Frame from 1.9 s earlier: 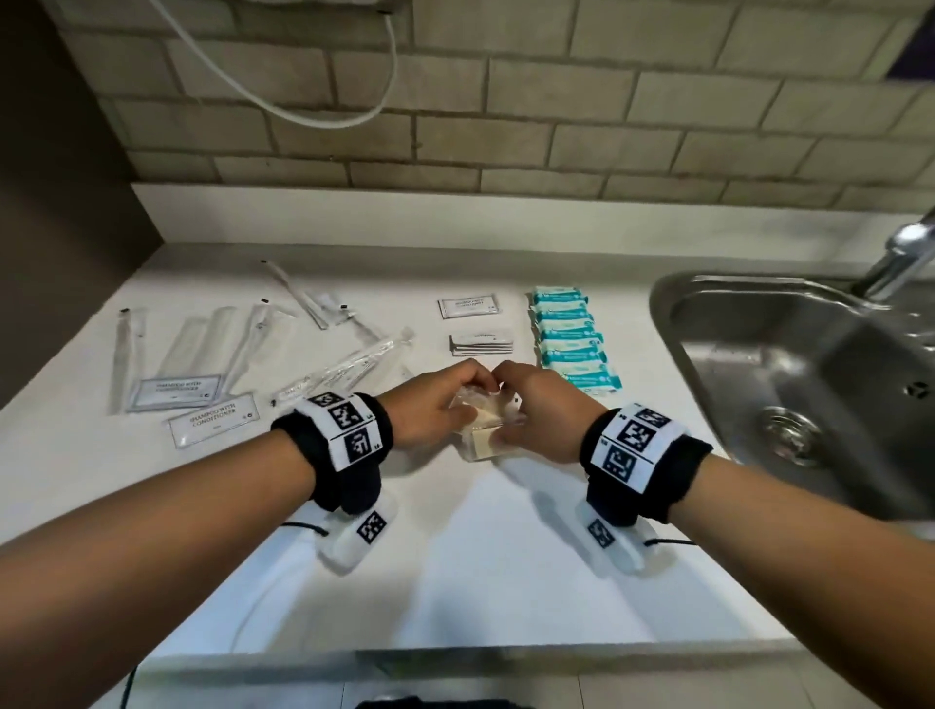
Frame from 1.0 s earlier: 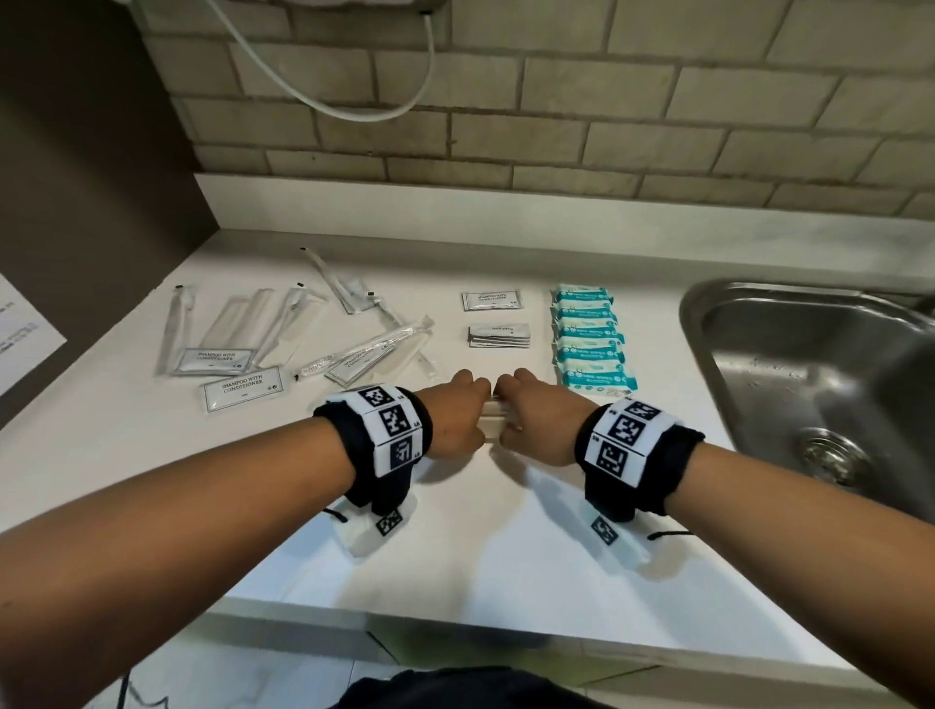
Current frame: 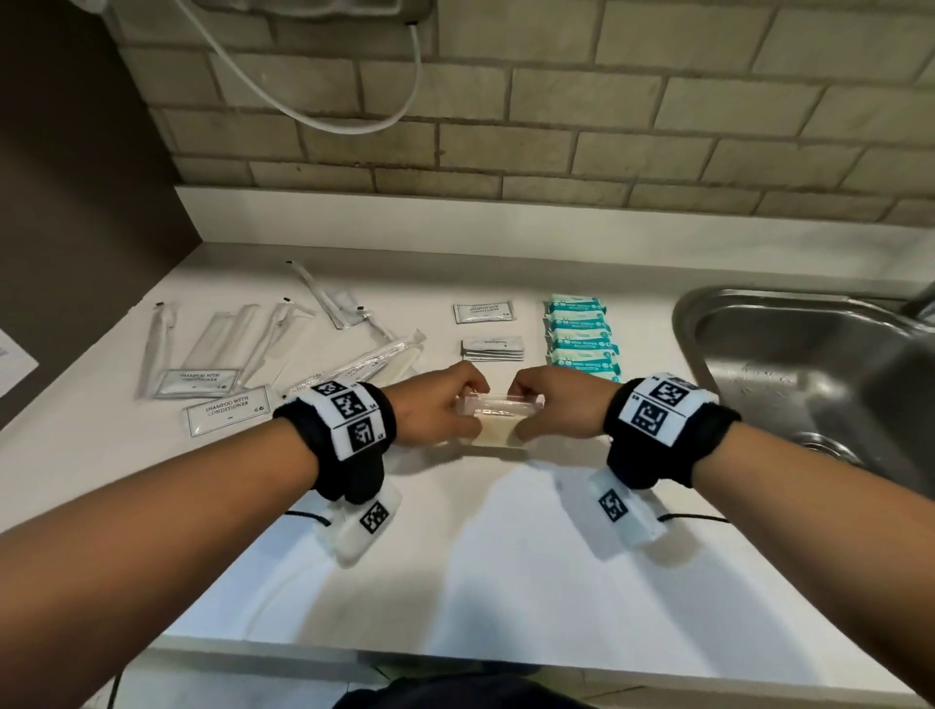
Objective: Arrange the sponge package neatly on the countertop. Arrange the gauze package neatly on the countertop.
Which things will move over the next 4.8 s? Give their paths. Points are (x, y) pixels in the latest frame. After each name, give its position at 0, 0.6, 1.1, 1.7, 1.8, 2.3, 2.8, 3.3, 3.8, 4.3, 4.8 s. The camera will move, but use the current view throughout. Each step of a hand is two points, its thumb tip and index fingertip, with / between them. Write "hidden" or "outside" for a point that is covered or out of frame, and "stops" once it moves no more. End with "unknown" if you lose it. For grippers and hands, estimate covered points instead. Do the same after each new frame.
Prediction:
yellow sponge packages in clear wrap: (497, 421) (458, 250) (446, 256) (494, 300) (494, 301) (500, 302) (499, 301) stops
white shampoo sachet: (484, 311) (484, 311) (475, 309) (502, 330) (492, 350) (475, 382) (482, 380) (465, 372) (386, 342) (356, 337) (331, 363)
white shampoo sachet: (365, 371) (365, 371) (365, 371) (365, 371) (365, 371) (365, 371) (365, 371) (365, 371) (343, 381) (345, 389) (304, 348)
left hand: (480, 424)/(486, 389) (444, 260)/(446, 241) (437, 258)/(436, 253) (484, 303)/(476, 301) (483, 304)/(477, 305) (491, 302)/(482, 307) (487, 302)/(479, 312) (471, 268)/(467, 282) (362, 388)/(330, 378) (352, 396)/(337, 363) (307, 372)/(318, 357)
right hand: (510, 434)/(511, 407) (495, 253)/(487, 254) (482, 317)/(484, 298) (522, 333)/(519, 327) (511, 352)/(499, 344) (490, 382)/(473, 361) (496, 379)/(478, 359) (474, 376)/(466, 362) (389, 351)/(402, 341) (366, 350)/(374, 338) (336, 375)/(355, 359)

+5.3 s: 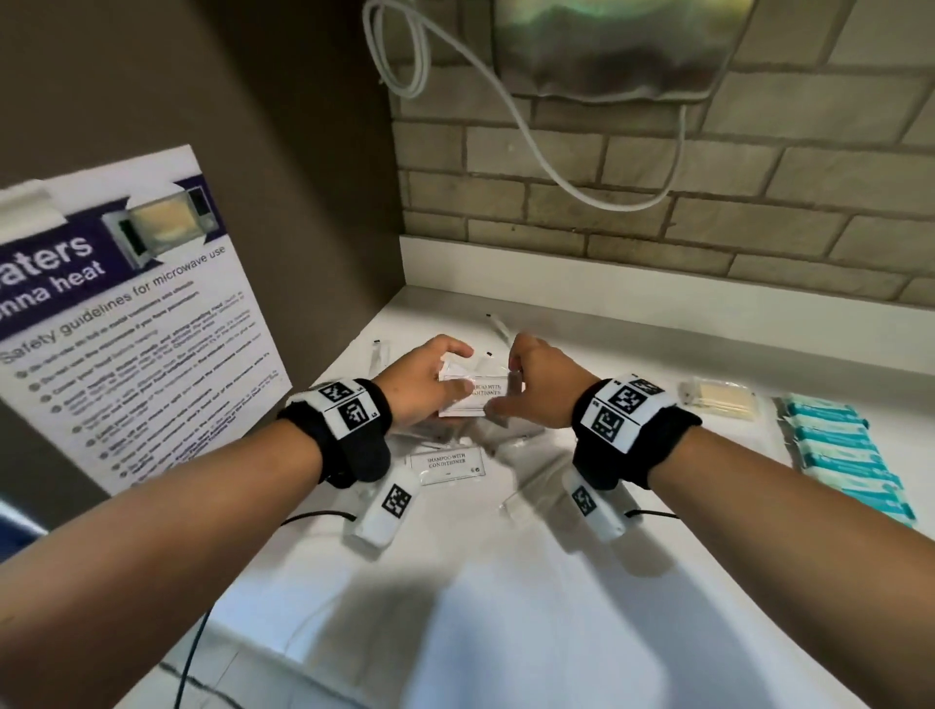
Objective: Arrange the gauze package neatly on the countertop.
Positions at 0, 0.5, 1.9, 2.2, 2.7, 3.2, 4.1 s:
white shampoo sachet: (475, 390) (388, 318) (464, 322) (462, 338) (484, 336) (557, 351) (792, 442)
white shampoo sachet: (447, 465) (425, 466) hidden hidden hidden hidden hidden
white shampoo sachet: (546, 370) (546, 370) (546, 370) (535, 358) (504, 314) hidden hidden
left hand: (474, 385)/(480, 358) (368, 311)/(381, 297) (460, 316)/(461, 307) (460, 327)/(456, 304) (491, 312)/(497, 309) (555, 304)/(571, 324) (804, 447)/(760, 400)
right hand: (488, 408)/(506, 363) (448, 480)/(426, 450) (529, 353)/(540, 358) (548, 374)/(559, 357) (521, 336)/(521, 332) (573, 365)/(570, 340) (768, 367)/(780, 310)

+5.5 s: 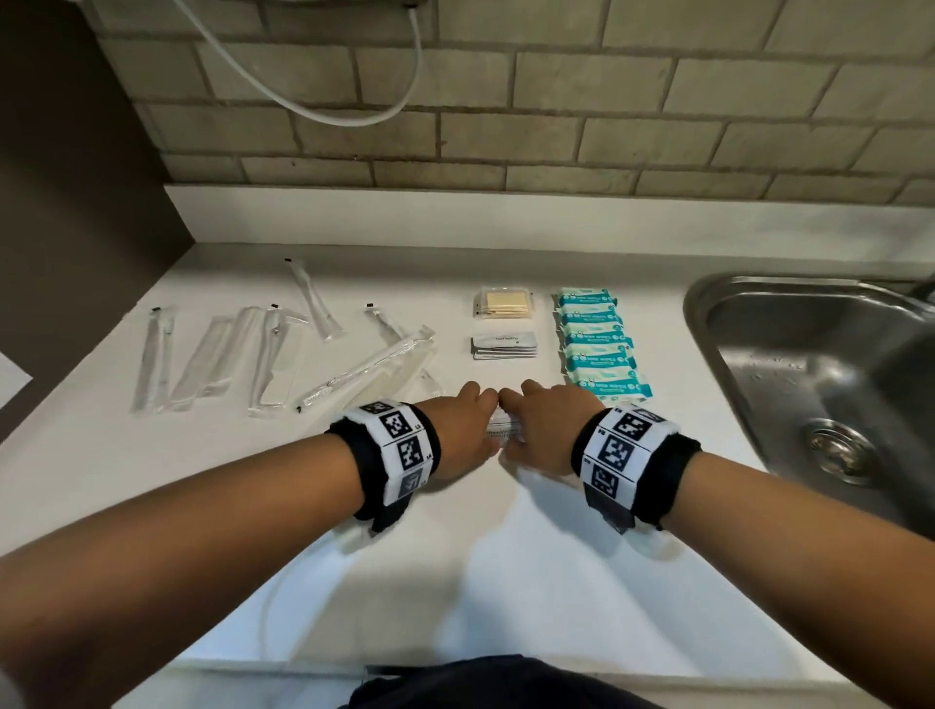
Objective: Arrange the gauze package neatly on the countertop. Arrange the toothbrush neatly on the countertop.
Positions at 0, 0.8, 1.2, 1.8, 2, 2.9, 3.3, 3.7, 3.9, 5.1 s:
white shampoo sachet: (501, 422) (513, 403) (510, 381) (512, 377) (512, 378) hidden hidden hidden hidden hidden
wrapped white toothbrush: (365, 368) (365, 368) hidden hidden hidden (358, 297) (369, 368) (322, 352) (273, 315) (123, 297)
wrapped white toothbrush: (396, 342) (396, 342) (396, 342) (396, 342) (396, 342) (386, 337) (408, 288) (352, 308) (321, 282) (227, 327)
wrapped white toothbrush: (314, 298) (314, 298) (314, 298) (314, 298) (314, 298) (314, 298) (314, 298) (314, 298) (314, 298) (236, 310)
long white item in clear wrapper: (397, 376) (397, 376) (397, 376) (397, 376) (397, 376) (397, 376) (373, 422) (306, 398) (282, 396) hidden
left hand: (499, 437)/(490, 402) (492, 398)/(488, 369) (491, 369)/(487, 355) (490, 363)/(486, 358) (460, 341)/(457, 330) (328, 317)/(317, 320) (376, 417)/(344, 375) (305, 388)/(285, 363) (238, 335)/(237, 339) (143, 333)/(138, 299)
right hand: (501, 441)/(506, 405) (543, 410)/(539, 383) (534, 386)/(530, 367) (535, 375)/(538, 377) (528, 357)/(525, 342) (420, 368)/(425, 331) (438, 326)/(448, 295) (390, 338)/(397, 349) (342, 319)/(360, 329) (249, 349)/(273, 346)

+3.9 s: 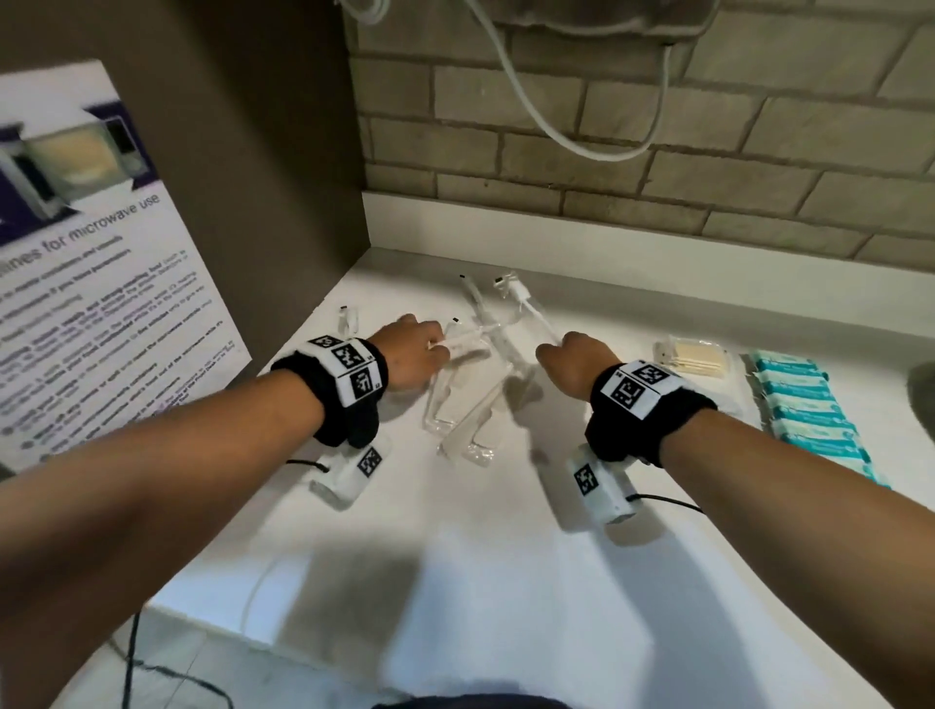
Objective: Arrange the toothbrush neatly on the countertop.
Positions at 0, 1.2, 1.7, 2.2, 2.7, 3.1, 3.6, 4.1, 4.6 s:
wrapped white toothbrush: (470, 335) (330, 293) (345, 321) (482, 289) hidden hidden hidden hidden hidden
wrapped white toothbrush: (532, 311) (413, 337) (397, 304) (531, 302) (588, 325) (613, 319) (653, 314) (591, 322) (609, 297)
wrapped white toothbrush: (486, 317) (425, 323) (408, 294) (545, 288) (595, 316) (615, 339) (618, 355) (574, 355) (586, 356)
wrapped white toothbrush: (441, 383) (441, 383) (441, 383) (441, 383) (441, 383) (441, 383) (579, 348) hidden hidden
wrapped white toothbrush: (346, 322) hidden hidden hidden hidden (544, 377) (482, 333) stops
left hand: (446, 352)/(436, 354) (347, 332)/(343, 299) (352, 355)/(353, 344) (510, 331)/(494, 302) (568, 366)/(568, 349) (560, 368)/(551, 323) (603, 429)/(603, 413) (552, 411)/(549, 371) (599, 326)/(602, 339)
right hand: (546, 352)/(558, 365) (432, 363)/(450, 362) (427, 337)/(439, 345) (561, 341)/(570, 349) (610, 352)/(619, 373) (629, 353)/(645, 374) (668, 350)/(675, 345) (612, 359)/(622, 358) (598, 332)/(603, 345)

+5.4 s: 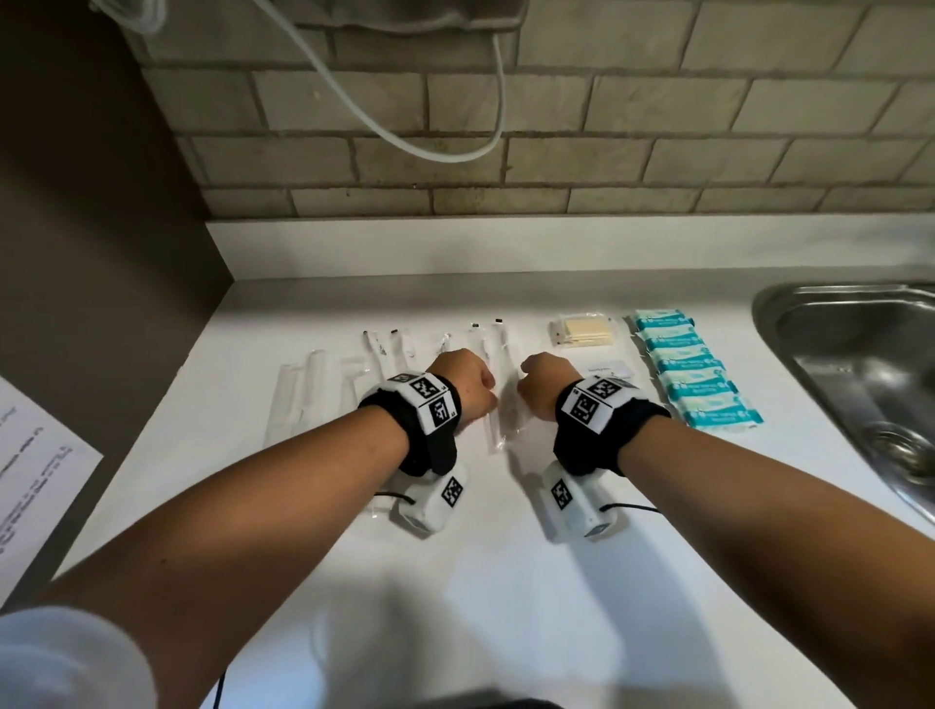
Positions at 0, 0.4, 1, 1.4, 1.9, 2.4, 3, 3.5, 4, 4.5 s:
wrapped white toothbrush: (508, 373) (511, 368) (535, 366) (533, 363) (532, 368) (531, 363) (524, 358) stops
wrapped white toothbrush: (486, 377) (487, 371) (508, 371) (506, 365) (509, 370) (511, 368) (502, 353) stops
wrapped white toothbrush: (444, 345) (444, 345) (444, 345) (444, 345) (444, 345) (444, 345) (445, 375) (479, 369) (475, 369) (474, 356)
wrapped white toothbrush: (377, 355) (377, 355) (377, 355) (377, 355) (377, 355) (377, 355) (377, 355) (377, 355) (377, 355) (388, 385)
left hand: (497, 399)/(492, 386) (501, 422)/(492, 377) (537, 427)/(510, 384) (530, 420)/(508, 380) (525, 418)/(506, 377) (532, 414)/(514, 369) (435, 423)/(416, 400) (462, 434)/(449, 401) (461, 430)/(447, 400) (409, 409)/(394, 378)
right hand: (529, 382)/(527, 375) (533, 414)/(518, 388) (555, 409)/(546, 388) (555, 410)/(545, 388) (548, 413)/(541, 390) (551, 402)/(534, 382) (441, 429)/(437, 398) (478, 416)/(478, 390) (482, 414)/(478, 389) (455, 420)/(447, 390)

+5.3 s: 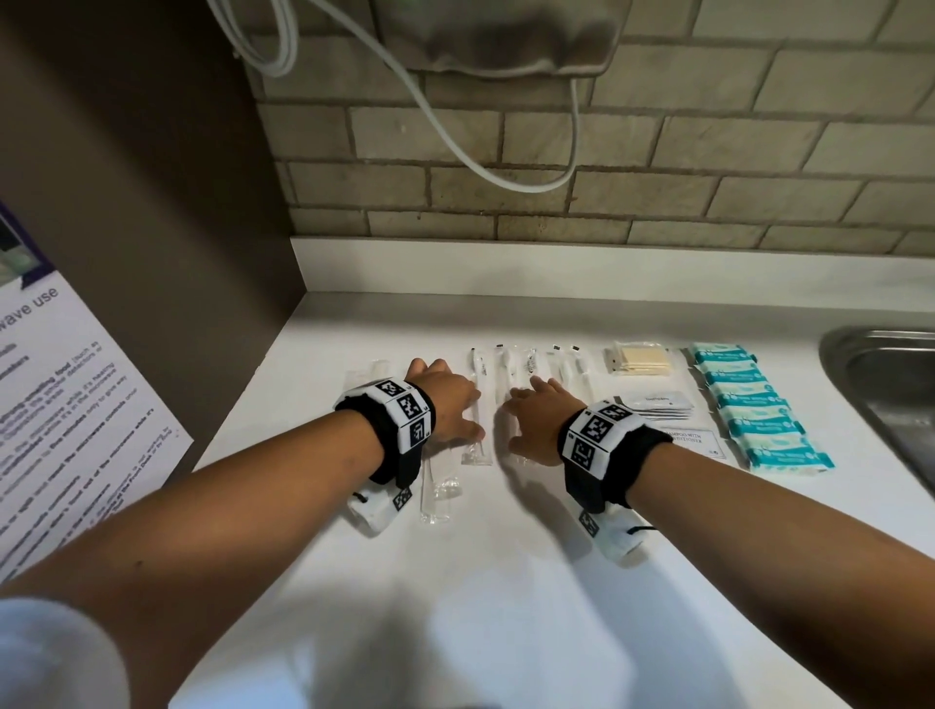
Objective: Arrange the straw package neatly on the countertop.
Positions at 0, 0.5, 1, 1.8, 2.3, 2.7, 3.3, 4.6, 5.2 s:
wrapped white toothbrush: (478, 402) (476, 378) stops
long white item in clear wrapper: hidden hidden (353, 399) (351, 387) stops
long white item in clear wrapper: (417, 404) (417, 404) (417, 404) (417, 404) (424, 436) hidden hidden (406, 403) (409, 406)
long white item in clear wrapper: (434, 485) (434, 485) (355, 427) (377, 392) (410, 373) (406, 384) (409, 404) (438, 398) (438, 398)
left hand: (485, 431)/(463, 415) (385, 390)/(381, 373) (347, 441)/(347, 415) (375, 441)/(372, 425) (441, 470)/(417, 441) (415, 464)/(408, 417) (398, 384)/(411, 354) (398, 457)/(392, 459) (408, 472)/(396, 459)
right hand: (510, 438)/(504, 407) (434, 442)/(458, 437) (420, 467)/(434, 453) (423, 419)/(449, 387) (446, 409)/(462, 374) (444, 422)/(452, 390) (428, 438)/(447, 434) (419, 472)/(435, 458) (417, 477)/(434, 452)

